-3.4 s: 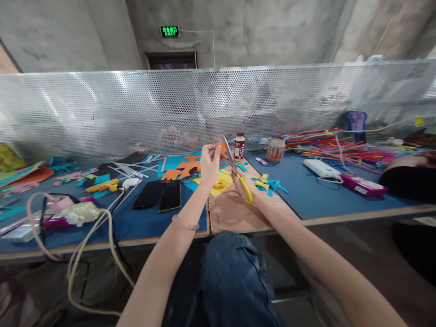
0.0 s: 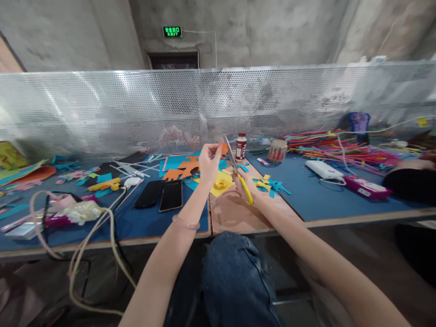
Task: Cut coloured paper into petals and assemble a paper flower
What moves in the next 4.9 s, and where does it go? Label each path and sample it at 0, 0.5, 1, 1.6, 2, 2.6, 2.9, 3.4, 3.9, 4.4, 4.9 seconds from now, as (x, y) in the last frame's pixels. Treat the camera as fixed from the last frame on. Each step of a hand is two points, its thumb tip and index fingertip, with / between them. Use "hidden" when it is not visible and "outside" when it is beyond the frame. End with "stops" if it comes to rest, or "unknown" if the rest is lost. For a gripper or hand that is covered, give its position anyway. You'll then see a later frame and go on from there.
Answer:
small orange paper piece: (223, 149) (221, 148) (220, 148) (218, 146) stops
left hand: (222, 146)/(220, 148) (219, 145)/(219, 146) (217, 144)/(215, 144) (216, 144)/(216, 143) (217, 144)/(217, 139) stops

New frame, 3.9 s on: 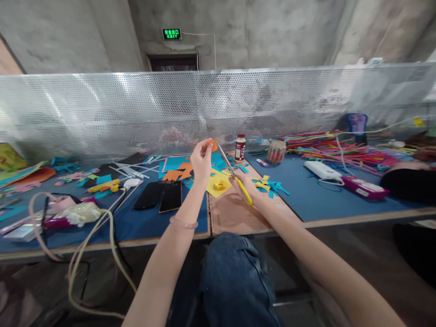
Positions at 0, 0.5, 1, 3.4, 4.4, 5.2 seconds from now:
scissors with yellow and red handles: (233, 173) (233, 172) (233, 172) (233, 173) (292, 190) (277, 180)
small orange paper piece: (214, 145) (214, 145) (215, 146) (211, 146) (217, 172) (214, 172)
left hand: (211, 144)/(212, 139) (212, 144)/(213, 140) (213, 145)/(215, 140) (207, 145)/(214, 139) (218, 171)/(219, 171) (216, 169)/(216, 170)
right hand: (230, 179)/(229, 182) (230, 180)/(232, 182) (230, 179)/(232, 182) (233, 179)/(232, 182) (297, 197)/(303, 188) (278, 182)/(290, 185)

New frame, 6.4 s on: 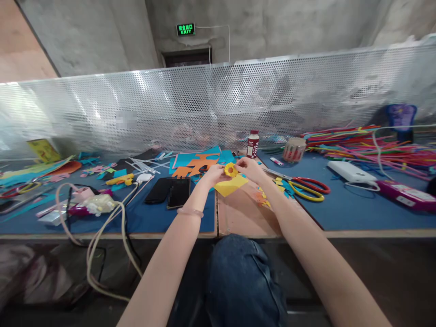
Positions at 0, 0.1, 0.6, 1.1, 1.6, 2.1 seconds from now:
small orange paper piece: (223, 170) (223, 170) (228, 168) (227, 169) (220, 164) (196, 170)
yellow paper flower: (231, 170) (231, 169) (233, 168) (233, 169) (232, 163) (206, 194)
left hand: (231, 170)/(232, 169) (231, 169)/(231, 168) (232, 165)/(233, 167) (231, 164)/(233, 166) (222, 159)/(222, 160) (192, 168)/(196, 167)
right hand: (236, 166)/(236, 167) (236, 167)/(237, 167) (238, 166)/(239, 166) (237, 165)/(236, 160) (238, 162)/(235, 158) (216, 197)/(211, 199)

